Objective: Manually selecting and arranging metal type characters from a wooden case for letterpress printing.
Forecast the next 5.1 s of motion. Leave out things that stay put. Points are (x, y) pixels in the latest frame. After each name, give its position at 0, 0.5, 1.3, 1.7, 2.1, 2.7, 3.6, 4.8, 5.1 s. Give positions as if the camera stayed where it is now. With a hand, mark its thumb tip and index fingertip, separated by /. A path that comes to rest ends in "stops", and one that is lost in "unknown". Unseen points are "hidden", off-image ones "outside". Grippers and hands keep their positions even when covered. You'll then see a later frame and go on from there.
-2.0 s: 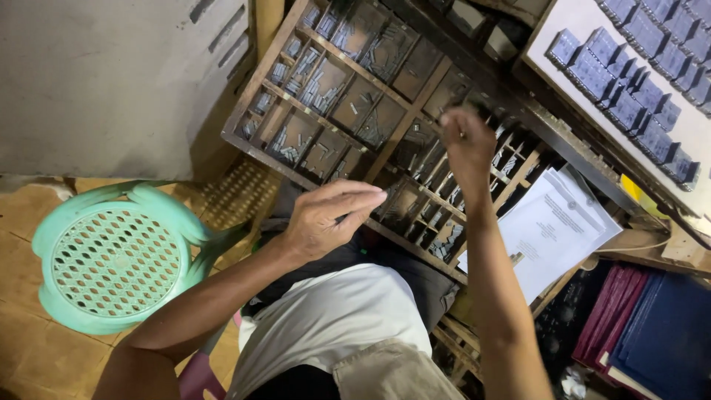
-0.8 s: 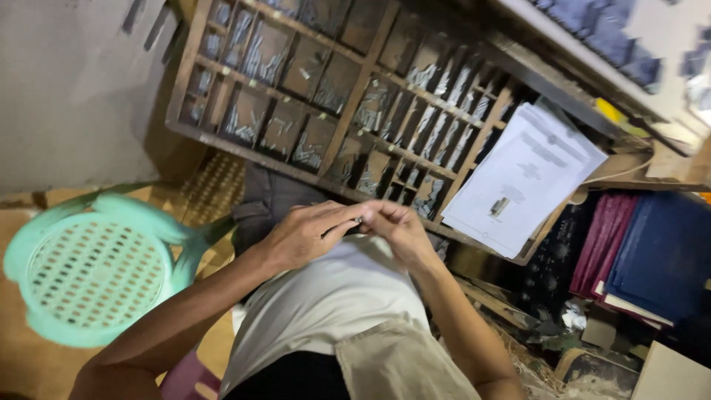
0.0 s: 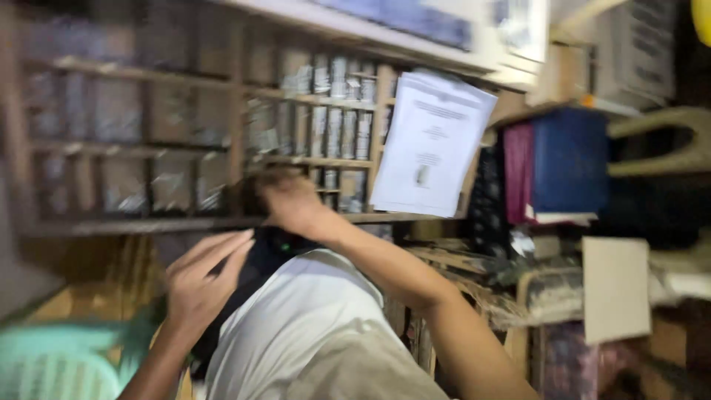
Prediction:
row of metal type pieces: hidden hidden (343, 210) (349, 226) hidden hidden hidden hidden hidden
left hand: (250, 243)/(252, 237) (287, 239)/(289, 230) (342, 211)/(347, 200) (347, 227)/(355, 213) (304, 243)/(322, 234) (282, 230)/(292, 220) (292, 221)/(301, 211) (285, 222)/(297, 214) (293, 219)/(301, 209)
right hand: (257, 205)/(263, 195) (314, 206)/(308, 204) (371, 198)/(367, 191) (351, 220)/(343, 216) (319, 184)/(314, 177) (281, 139)/(282, 135) (338, 199)/(335, 186) (334, 151)/(335, 150) (361, 174)/(357, 171)

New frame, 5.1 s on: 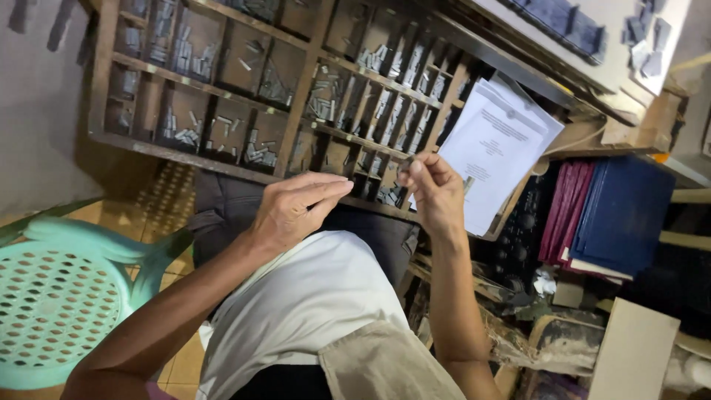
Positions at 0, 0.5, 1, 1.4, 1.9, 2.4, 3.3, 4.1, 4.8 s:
small metal type piece: (409, 163) (393, 195) (372, 195) hidden hidden hidden hidden hidden hidden
left hand: (343, 189)/(355, 181) (361, 203)/(375, 184) (356, 203)/(368, 185) (357, 205)/(369, 185) (356, 205)/(370, 189) (326, 207)/(340, 202) (350, 191)/(361, 183) (368, 197)/(380, 173) (357, 204)/(374, 191)
right hand: (415, 165)/(411, 161) (405, 197)/(402, 189) (376, 205)/(375, 197) (376, 201)/(376, 182) (373, 205)/(374, 187) (396, 181)/(393, 176) (416, 167)/(414, 162) (387, 196)/(391, 176) (377, 210)/(380, 188)

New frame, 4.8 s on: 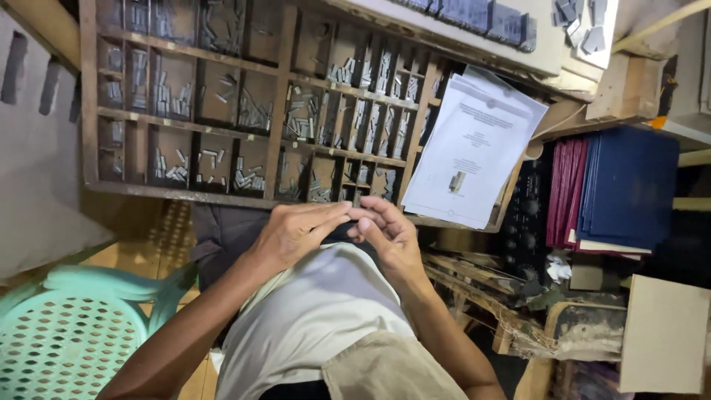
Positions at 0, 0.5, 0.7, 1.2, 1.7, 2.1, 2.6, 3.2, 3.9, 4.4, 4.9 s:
left hand: (338, 219)/(351, 204) (268, 233)/(279, 226) (270, 237)/(279, 229) (276, 222)/(286, 211) (301, 196)/(304, 175) (325, 213)/(328, 193) (332, 219)/(334, 201) (324, 218)/(332, 200) (285, 206)/(295, 195) (293, 206)/(302, 194) (292, 205)/(301, 192)
right hand: (360, 221)/(360, 199) (361, 165)/(358, 159) (351, 147)/(346, 143) (333, 145)/(333, 138) (355, 161)/(350, 158) (356, 204)/(344, 198) (350, 214)/(339, 215) (348, 215)/(334, 217) (350, 119)/(353, 109) (339, 137)/(341, 130) (343, 141)/(348, 127)

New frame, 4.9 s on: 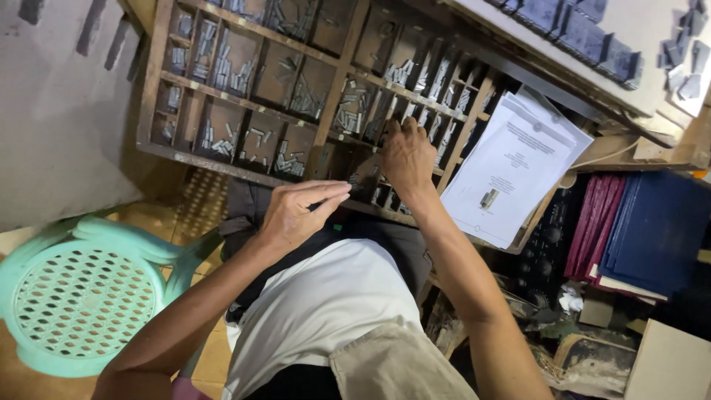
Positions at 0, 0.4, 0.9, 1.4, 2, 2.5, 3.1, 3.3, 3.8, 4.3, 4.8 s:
row of metal type pieces: hidden hidden (370, 202) (385, 221) (386, 232) (385, 227) (383, 225) (383, 225) (382, 221) hidden hidden
small metal type piece: hidden hidden (411, 199) (399, 217) hidden hidden hidden hidden hidden hidden hidden
left hand: (340, 196)/(352, 184) (341, 193)/(351, 182) (373, 205)/(382, 186) (388, 220)/(398, 200) (392, 232)/(402, 219) (386, 229)/(398, 212) (384, 227)/(396, 210) (383, 227)/(395, 210) (380, 225)/(396, 206) (360, 214)/(377, 201) (355, 211)/(371, 205)
right hand: (388, 140)/(395, 127) (400, 137)/(398, 132) (417, 203)/(418, 192) (410, 222)/(411, 216) (399, 227)/(399, 219) (394, 227)/(390, 215) (393, 225)/(389, 214) (394, 224)/(388, 214) (395, 222)/(385, 211) (383, 179)/(390, 168) (388, 146)/(391, 137)

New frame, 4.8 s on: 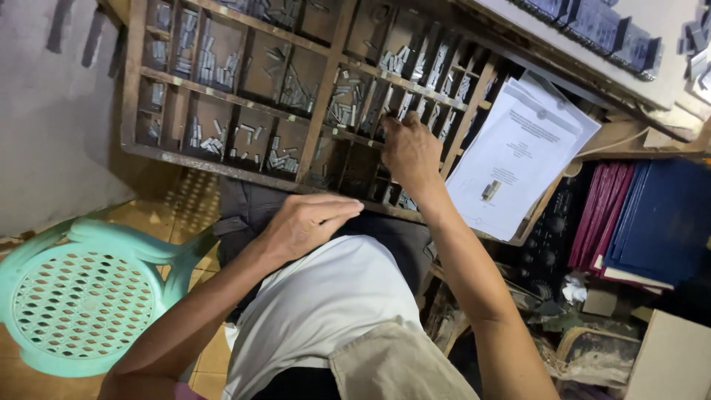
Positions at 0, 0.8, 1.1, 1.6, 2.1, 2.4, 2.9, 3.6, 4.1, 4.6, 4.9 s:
small metal type piece: hidden (399, 193) (397, 208) (391, 211) (392, 213) (392, 212) (390, 214) hidden hidden hidden hidden
left hand: (348, 211)/(365, 205) (366, 205)/(378, 190) (375, 216)/(389, 200) (378, 222)/(387, 201) (380, 223)/(389, 204) (378, 222)/(389, 203) (377, 223)/(388, 206) (333, 220)/(345, 213) (297, 233)/(302, 221) (294, 209)/(302, 198) (305, 204)/(314, 194)
right hand: (384, 139)/(386, 129) (405, 197)/(411, 180) (401, 214)/(407, 197) (390, 219)/(393, 206) (392, 222)/(395, 210) (393, 223)/(396, 211) (390, 225)/(395, 210) (380, 213)/(376, 201) (351, 189)/(349, 184) (334, 180)/(339, 179) (340, 171)/(338, 168)

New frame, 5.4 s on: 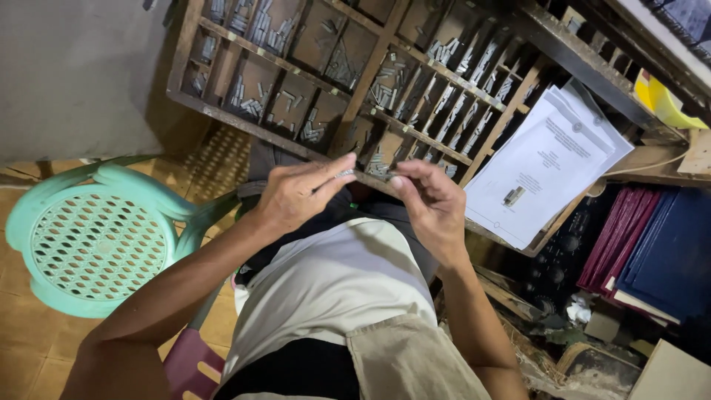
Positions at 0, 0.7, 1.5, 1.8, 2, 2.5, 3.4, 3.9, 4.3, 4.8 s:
row of metal type pieces: (345, 173) (365, 186) hidden hidden hidden hidden (406, 187) (397, 185) hidden hidden
left hand: (349, 173)/(355, 156) (357, 184)/(372, 164) (361, 184)/(381, 172) (354, 185)/(370, 174) (344, 186)/(359, 179) (349, 175)/(360, 165) (404, 188)/(420, 169) (394, 187)/(411, 168) (393, 179)/(402, 168) (305, 179)/(311, 170)
right hand: (394, 179)/(397, 164) (374, 178)/(368, 178) (373, 184)/(367, 183) (372, 182)/(364, 182) (420, 166)/(416, 156) (433, 126)/(437, 123) (432, 186)/(430, 182) (418, 181)/(407, 184) (407, 184)/(395, 182) (366, 23)/(369, 44)

